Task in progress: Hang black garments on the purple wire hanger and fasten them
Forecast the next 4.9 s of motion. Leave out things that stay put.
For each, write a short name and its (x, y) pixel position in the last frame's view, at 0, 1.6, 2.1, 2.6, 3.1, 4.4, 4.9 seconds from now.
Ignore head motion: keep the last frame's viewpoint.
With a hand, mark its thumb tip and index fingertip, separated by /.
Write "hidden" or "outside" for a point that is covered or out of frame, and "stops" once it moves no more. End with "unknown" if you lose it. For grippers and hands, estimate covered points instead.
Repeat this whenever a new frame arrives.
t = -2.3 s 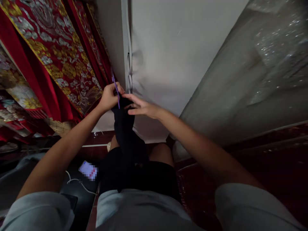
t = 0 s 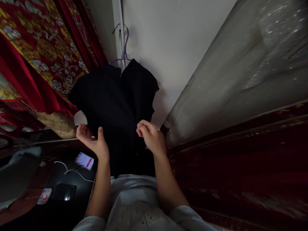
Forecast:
black zip-up garment: (117, 108) (120, 111) (131, 140) (130, 119) (127, 113) (129, 117) (137, 95)
purple wire hanger: (125, 57) (125, 57) (125, 57) (125, 57) (137, 61) (138, 64) (127, 56)
left hand: (104, 126)/(86, 124) (94, 83)/(99, 94) (133, 111)/(136, 112) (121, 123)/(119, 128) (99, 97)/(104, 96) (104, 88)/(109, 89) (106, 73)/(112, 66)
right hand: (137, 124)/(139, 132) (133, 103)/(135, 110) (126, 127)/(127, 114) (130, 87)/(130, 85) (146, 88)/(152, 91) (143, 90)/(147, 95) (170, 71)/(170, 74)

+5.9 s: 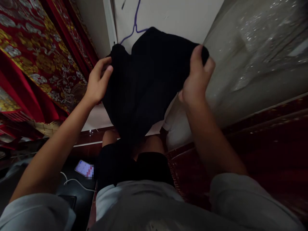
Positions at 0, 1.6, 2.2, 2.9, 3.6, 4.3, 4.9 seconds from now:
black zip-up garment: (143, 82) (130, 109) (125, 101) (127, 103) (126, 105) (125, 112) (126, 127)
purple wire hanger: (135, 30) (115, 70) stops
left hand: (112, 60)/(113, 56) (123, 123)/(122, 123) (123, 128)/(120, 126) (127, 130)/(126, 131) (129, 112)/(125, 105) (84, 75)/(87, 82) (117, 102)/(118, 106)
right hand: (196, 49)/(181, 53) (166, 69)/(165, 71) (122, 126)/(124, 125) (128, 128)/(127, 128) (123, 67)/(125, 70) (123, 106)/(123, 108) (120, 125)/(116, 119)

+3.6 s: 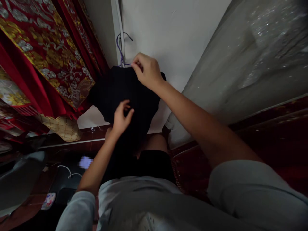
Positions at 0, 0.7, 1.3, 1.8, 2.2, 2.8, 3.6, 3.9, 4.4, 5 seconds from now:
black zip-up garment: (131, 103) (129, 110) (131, 124) (132, 124) (124, 119) (129, 113) (134, 102) (132, 101) (132, 94) (117, 134)
purple wire hanger: (123, 62) (123, 62) (123, 62) (123, 62) (123, 62) (136, 69) (123, 63) (120, 64) (97, 70) (117, 93)
left hand: (134, 110)/(130, 102) (90, 72)/(93, 80) (123, 99)/(123, 103) (116, 131)/(114, 132) (105, 116)/(100, 121) (110, 92)/(112, 90) (107, 75)/(105, 76) (107, 75)/(105, 76) (111, 71)/(108, 75) (115, 98)/(118, 94)
right hand: (130, 64)/(131, 68) (128, 103)/(128, 106) (125, 122)/(121, 116) (133, 98)/(127, 95) (140, 95)/(141, 95) (143, 95)/(147, 96) unknown

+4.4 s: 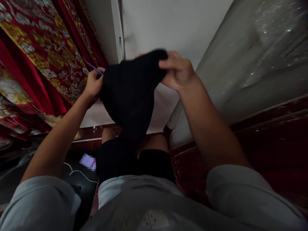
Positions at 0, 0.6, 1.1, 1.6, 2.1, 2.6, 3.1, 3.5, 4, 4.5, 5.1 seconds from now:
black zip-up garment: (131, 93) (116, 132) (125, 97) (121, 104) (121, 104) (124, 99) (125, 100) (126, 99) (125, 100) (124, 102) (130, 100)
purple wire hanger: (95, 69) (114, 92) (128, 50) (124, 63) stops
left hand: (110, 70)/(107, 74) (114, 97)/(117, 92) (111, 114)/(109, 112) (116, 121)/(113, 118) (113, 127)/(101, 123) (132, 125)/(128, 118) (126, 130)/(129, 128) (133, 131)/(132, 127) (128, 129)/(130, 130) (132, 124)/(132, 124) (126, 80)/(126, 81)
right hand: (164, 53)/(148, 61) (139, 104)/(138, 89) (145, 81)/(153, 63) (138, 91)/(143, 71) (132, 124)/(135, 128) (133, 120)/(135, 131) (133, 124)/(130, 132) (132, 128)/(131, 137) (129, 97)/(130, 100) (128, 86)/(125, 93) (131, 96)/(129, 107)

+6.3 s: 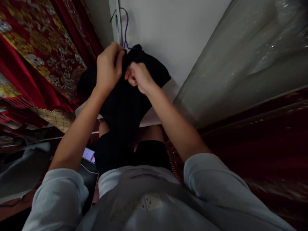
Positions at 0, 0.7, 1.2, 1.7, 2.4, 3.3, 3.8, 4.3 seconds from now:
black zip-up garment: (125, 95) (126, 122) (137, 111) (137, 112) (126, 108) (138, 87) (134, 91) (138, 78)
purple wire hanger: (126, 44) (126, 44) (126, 44) (126, 44) (126, 44) (124, 44) (122, 44) (134, 14)
left hand: (120, 46)/(118, 53) (112, 100)/(111, 103) (124, 114)/(123, 121) (127, 114)/(121, 118) (96, 102)/(95, 103) (108, 57)/(107, 62) (104, 63)/(103, 56) (112, 36)/(112, 43)
right hand: (129, 67)/(126, 79) (126, 117)/(126, 109) (128, 71)/(124, 71) (130, 83)/(133, 82) (137, 82)/(141, 85) (173, 48)/(176, 58) unknown

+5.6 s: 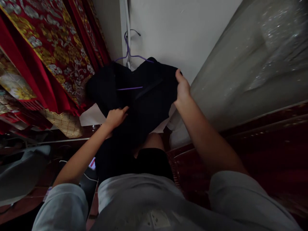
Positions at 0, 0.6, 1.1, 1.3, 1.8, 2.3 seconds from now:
black zip-up garment: (133, 103) (135, 94) (136, 95) (136, 96) (134, 102) (134, 105)
left hand: (126, 114)/(128, 108) (132, 121)/(124, 111) (136, 122)/(138, 117) (137, 123)/(139, 118) (140, 103)/(144, 96) (128, 57)/(131, 63)
right hand: (177, 70)/(165, 69) (130, 121)/(133, 119) (137, 119)/(137, 120) (142, 113)/(141, 115) (139, 61)/(138, 65) (133, 82)/(131, 82)

